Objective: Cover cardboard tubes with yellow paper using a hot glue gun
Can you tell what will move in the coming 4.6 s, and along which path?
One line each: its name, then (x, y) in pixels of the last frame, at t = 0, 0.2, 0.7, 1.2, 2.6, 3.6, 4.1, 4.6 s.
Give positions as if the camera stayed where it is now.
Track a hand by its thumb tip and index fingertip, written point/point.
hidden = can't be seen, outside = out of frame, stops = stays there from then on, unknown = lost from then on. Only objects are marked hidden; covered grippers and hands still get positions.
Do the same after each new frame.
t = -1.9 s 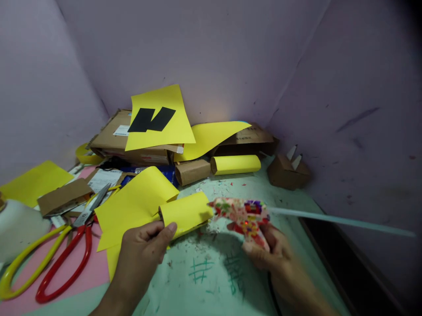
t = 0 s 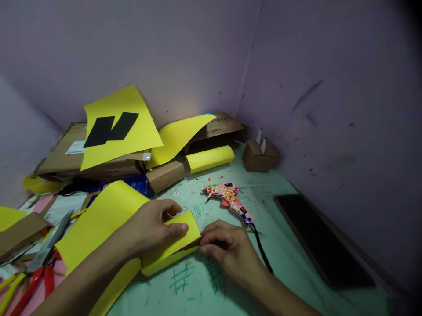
yellow paper-covered cardboard tube: (173, 243) (173, 243) (173, 248) (173, 259) (177, 275) (170, 275) (176, 250) (184, 224)
left hand: (187, 225)/(184, 222) (188, 230)/(187, 223) (189, 233)/(183, 224) (194, 242)/(191, 227) (193, 255)/(189, 224) (185, 248)/(190, 225) (157, 222)/(154, 215) unknown
right hand: (201, 248)/(198, 252) (202, 248)/(198, 253) (202, 248)/(203, 251) (202, 250)/(205, 253) (203, 258)/(209, 265) (195, 267)/(203, 243) (195, 248)/(198, 234) (200, 233)/(206, 220)

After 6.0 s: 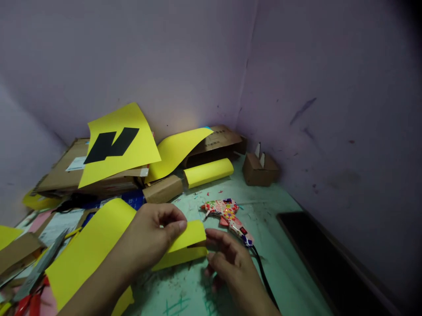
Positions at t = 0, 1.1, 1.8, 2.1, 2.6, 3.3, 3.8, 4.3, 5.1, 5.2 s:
yellow paper-covered cardboard tube: (179, 248) (174, 251) (179, 252) (180, 254) (184, 253) stops
small yellow paper strip: (178, 235) (205, 236) outside outside outside outside outside outside (215, 277) (214, 259)
left hand: (186, 224)/(182, 235) (154, 235)/(145, 250) (167, 261)/(153, 268) (166, 264)/(154, 272) (171, 267)/(161, 269) (181, 269)/(167, 244) (181, 269)/(169, 242) stops
right hand: (207, 250)/(207, 234) (213, 244)/(217, 257) (195, 271)/(183, 272) (197, 272)/(186, 279) (203, 273)/(197, 279) (213, 286)/(199, 281) (221, 292)/(204, 284) outside/(209, 313) (226, 260)/(221, 243) (223, 250)/(223, 241)

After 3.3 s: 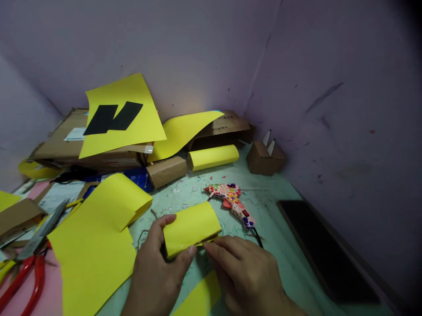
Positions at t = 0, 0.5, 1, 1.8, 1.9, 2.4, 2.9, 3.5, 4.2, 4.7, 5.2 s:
small yellow paper strip: (199, 297) (199, 297) (194, 309) (220, 248) (220, 233) (212, 226) (226, 250) (210, 270) (204, 253) (203, 262) (205, 266)
right hand: (218, 256)/(204, 251) (225, 262)/(209, 254) (218, 295)/(210, 279) (232, 235)/(227, 220) (230, 226)/(228, 218) (223, 221)/(226, 220) (238, 242)/(239, 241) (220, 275)/(231, 271) (231, 245)/(228, 253) (229, 251)/(225, 258) (240, 213)/(248, 216)

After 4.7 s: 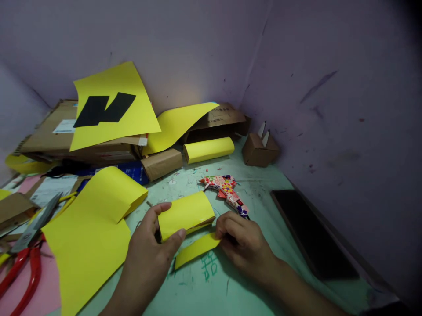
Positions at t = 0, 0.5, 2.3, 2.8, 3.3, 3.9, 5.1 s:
yellow paper-covered cardboard tube: (186, 217) (186, 217) (176, 217) stops
floral hot glue gun: (224, 190) (224, 190) (214, 241) (217, 240) (219, 239) (235, 230) (224, 183)
left hand: (181, 226)/(168, 207) (182, 224)/(170, 208) (163, 215)/(161, 208) (160, 216)/(161, 209) (159, 216)/(161, 210) (161, 213)/(160, 208) (164, 212)/(160, 208)
right hand: (223, 237)/(219, 243) (234, 201)/(241, 204) (217, 261)/(204, 234) unknown

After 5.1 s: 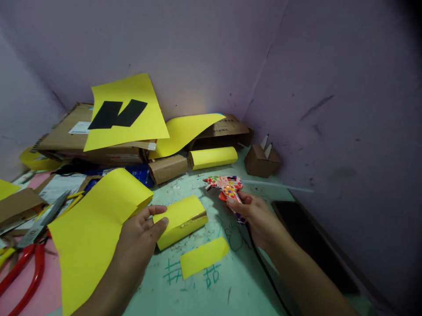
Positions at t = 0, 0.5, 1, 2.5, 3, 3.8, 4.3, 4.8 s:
small yellow paper strip: (204, 257) (204, 259) (198, 249) (193, 256) (192, 246) (189, 239) stops
right hand: (226, 196)/(223, 196) (233, 263)/(212, 248) (224, 258)/(212, 259) (203, 244)/(215, 244) (206, 257)/(205, 235) (204, 228)/(213, 226) (206, 231)/(210, 231) (210, 227)/(209, 229)

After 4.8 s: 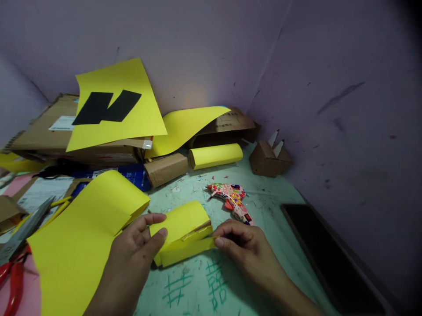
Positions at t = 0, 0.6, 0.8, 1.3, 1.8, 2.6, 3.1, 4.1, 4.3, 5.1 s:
yellow paper-covered cardboard tube: (181, 232) (181, 231) (181, 231) (181, 230) (181, 231) (182, 231) (182, 231) (174, 252) (171, 286) outside
small yellow paper strip: (188, 250) (191, 247) (191, 246) (191, 250) (184, 243) (186, 234) (187, 235) (177, 274) (179, 306) outside
left hand: (169, 224)/(163, 218) (169, 225)/(163, 218) (169, 225)/(163, 219) (169, 225)/(163, 218) (169, 225)/(163, 219) (170, 227)/(164, 218) (170, 227)/(163, 218) (172, 224)/(177, 208) (187, 259)/(194, 223) (192, 300)/(182, 284)
right hand: (215, 239)/(214, 241) (214, 243)/(219, 241) (217, 239)/(220, 240) (220, 232)/(217, 237) (215, 228)/(214, 229) (213, 225)/(209, 212) (211, 237)/(214, 205) (211, 251)/(206, 213) (212, 260)/(207, 221) (208, 283)/(217, 284)

